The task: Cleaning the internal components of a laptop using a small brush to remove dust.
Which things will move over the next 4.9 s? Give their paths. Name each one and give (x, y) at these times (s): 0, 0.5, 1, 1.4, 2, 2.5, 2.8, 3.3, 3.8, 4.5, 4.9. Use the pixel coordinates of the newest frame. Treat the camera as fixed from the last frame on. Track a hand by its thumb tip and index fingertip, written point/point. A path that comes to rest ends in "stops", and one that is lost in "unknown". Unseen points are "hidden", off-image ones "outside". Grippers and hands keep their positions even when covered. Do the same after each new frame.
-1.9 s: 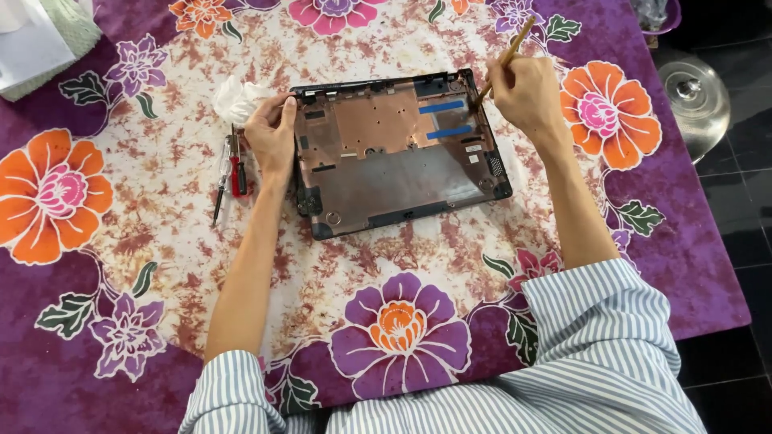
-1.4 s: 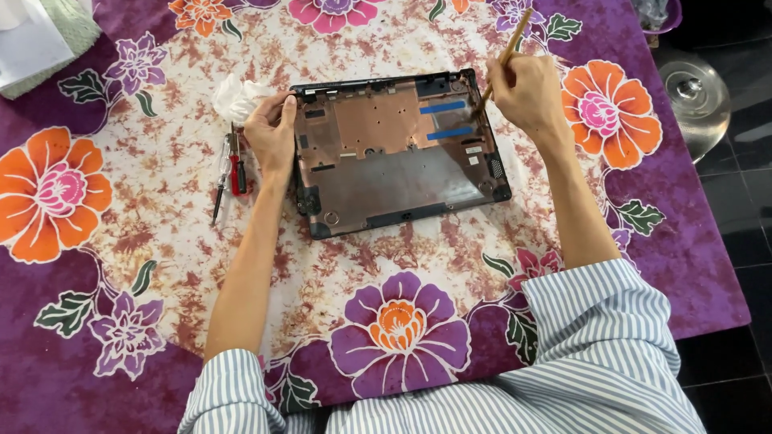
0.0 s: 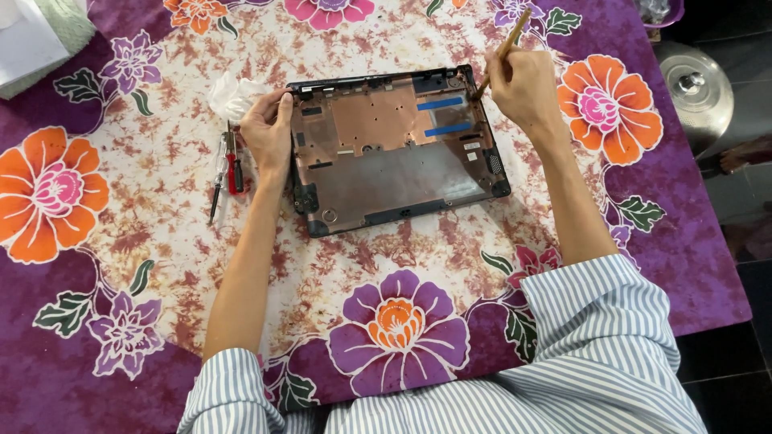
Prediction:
small wooden-handled brush: (502, 55) (503, 55) (485, 69) (462, 90) (474, 90) (485, 90) (457, 104) (458, 103) (459, 103) (468, 113) (462, 111)
right hand: (486, 54)/(491, 84) (487, 52)/(494, 79) (469, 74)/(472, 95) (443, 104)/(444, 119) (468, 99)/(476, 117) (474, 98)/(488, 122) (439, 117)/(437, 121) (442, 117)/(438, 121) (442, 115)/(440, 126) stops

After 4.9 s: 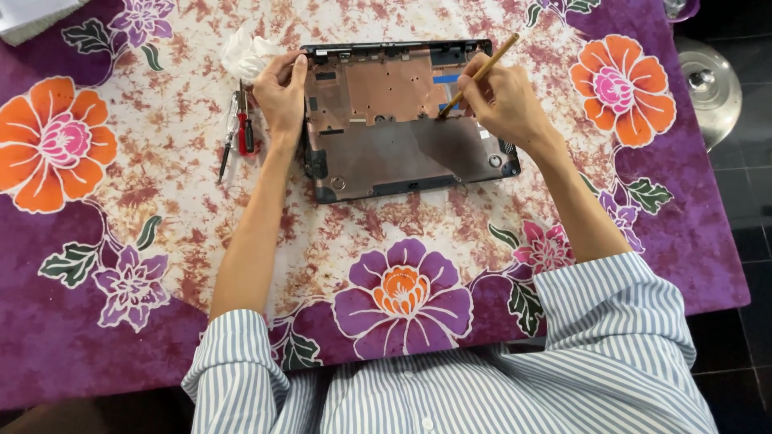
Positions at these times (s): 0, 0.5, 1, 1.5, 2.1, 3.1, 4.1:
small wooden-handled brush: (479, 75) (468, 70) (469, 62) (509, 71) (509, 74) (469, 97) (509, 89)
laptop with copper-lined bottom cover: (410, 119) (410, 119) (410, 119) (409, 122) (412, 132) (410, 143) (402, 152)
left hand: (306, 61)/(302, 50) (304, 59)/(305, 52) (305, 62)/(306, 54) (313, 83)/(290, 54) (322, 125)/(307, 110) (309, 94)/(305, 74) (300, 130)/(289, 98)
right hand: (459, 80)/(461, 91) (448, 78)/(452, 86) (448, 71)/(454, 83) (504, 60)/(497, 87) (501, 64)/(494, 88) (451, 104)/(448, 115) (519, 74)/(497, 94)

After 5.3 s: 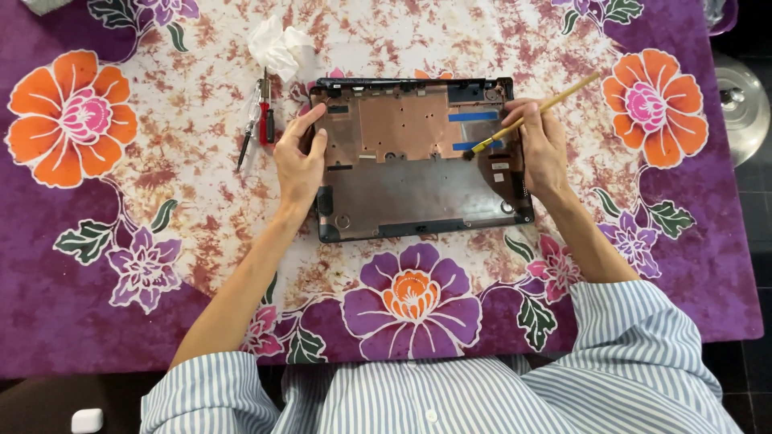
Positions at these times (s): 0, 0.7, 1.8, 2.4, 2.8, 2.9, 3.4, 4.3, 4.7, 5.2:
small wooden-handled brush: (532, 115) (519, 132) (525, 137) (529, 150) (528, 146) (535, 149) (504, 179) (506, 182) (507, 175) (503, 177)
laptop with copper-lined bottom cover: (421, 158) (421, 168) (421, 170) (424, 177) stops
left hand: (327, 135)/(329, 105) (323, 142)/(326, 114) (324, 145)/(325, 117) (326, 153)/(329, 124) unknown
right hand: (531, 103)/(505, 112) (505, 126)/(486, 146) (517, 130)/(491, 147) (514, 145)/(488, 161) (509, 147)/(487, 163) (516, 147)/(492, 163) (486, 175)/(472, 180) (485, 176)/(473, 175) (483, 176)/(467, 172) (483, 175)/(466, 177)

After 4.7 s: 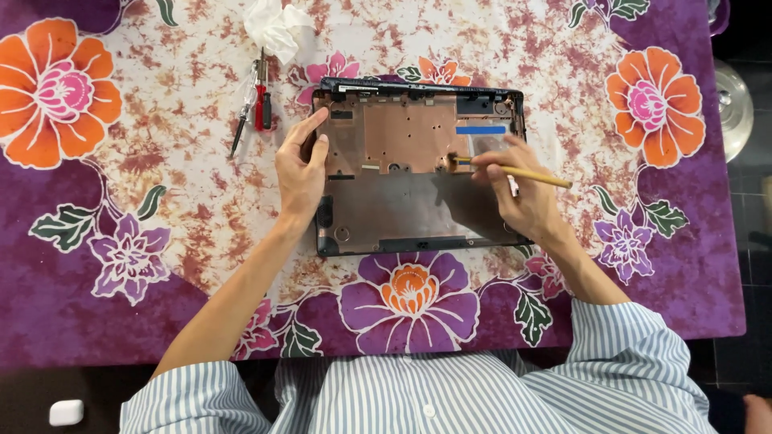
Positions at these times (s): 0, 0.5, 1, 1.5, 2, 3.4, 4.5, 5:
small wooden-handled brush: (511, 170) (508, 171) (507, 170) (500, 161) (493, 152) (490, 149) (489, 146) (497, 141)
right hand: (487, 170)/(470, 165) (487, 169)/(469, 171) (482, 170)/(465, 172) (472, 159)/(460, 163) (466, 154)/(457, 161) (462, 157)/(459, 164) (465, 155)/(459, 164) (472, 145)/(472, 154)

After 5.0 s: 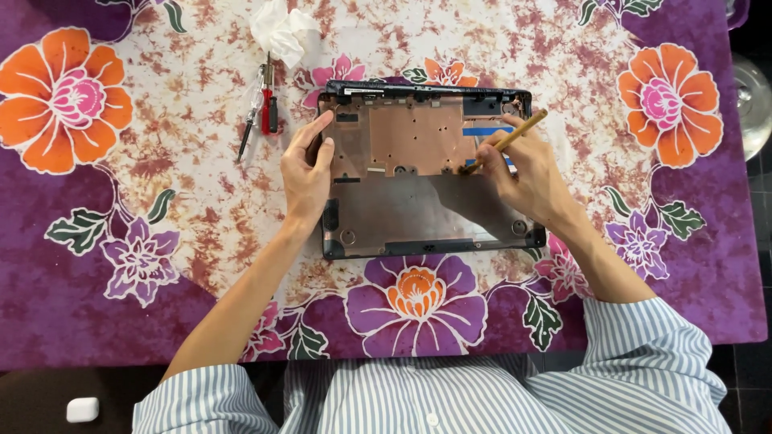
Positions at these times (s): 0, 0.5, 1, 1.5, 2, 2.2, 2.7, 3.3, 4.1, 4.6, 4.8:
small wooden-handled brush: (504, 142) (510, 138) (507, 141) (478, 151) (454, 152) (450, 150) (439, 152) (426, 157) (414, 146) (398, 144) (382, 155)
left hand: (331, 144)/(333, 114) (329, 143)/(332, 113) (331, 145)/(334, 113) (331, 144)/(332, 114) (331, 145)/(332, 115) (330, 144)/(331, 115) (329, 144)/(330, 114) (330, 145)/(330, 115) (324, 143)/(328, 113) (294, 132)/(325, 111) (288, 133)/(324, 111)
right hand: (479, 147)/(479, 156) (486, 145)/(487, 158) (486, 145)/(490, 156) (456, 160)/(458, 173) (431, 156)/(430, 165) (425, 157)/(425, 164) (417, 159)/(415, 167) (402, 167)/(400, 170) (390, 156)/(379, 160) (376, 153)/(364, 155) (361, 161)/(347, 165)

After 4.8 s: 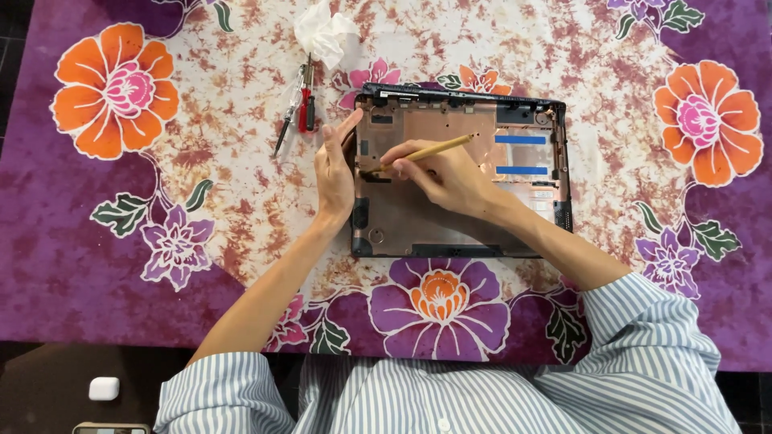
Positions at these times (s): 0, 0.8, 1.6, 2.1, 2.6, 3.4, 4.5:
small wooden-handled brush: (419, 154) (408, 167) (399, 186) (406, 182) (439, 179) (319, 118) (309, 165)
left hand: (326, 129)/(361, 110) (313, 132)/(360, 108) (316, 131)/(362, 110) (317, 131)/(361, 109) (330, 127)/(358, 109) (357, 135)/(357, 132) (367, 144)/(368, 138)
right hand: (397, 159)/(383, 162) (390, 174)/(385, 172) (379, 200)/(372, 201) (383, 200)/(381, 202) (424, 195)/(422, 200) (325, 111)/(325, 104) (305, 99)/(293, 99)

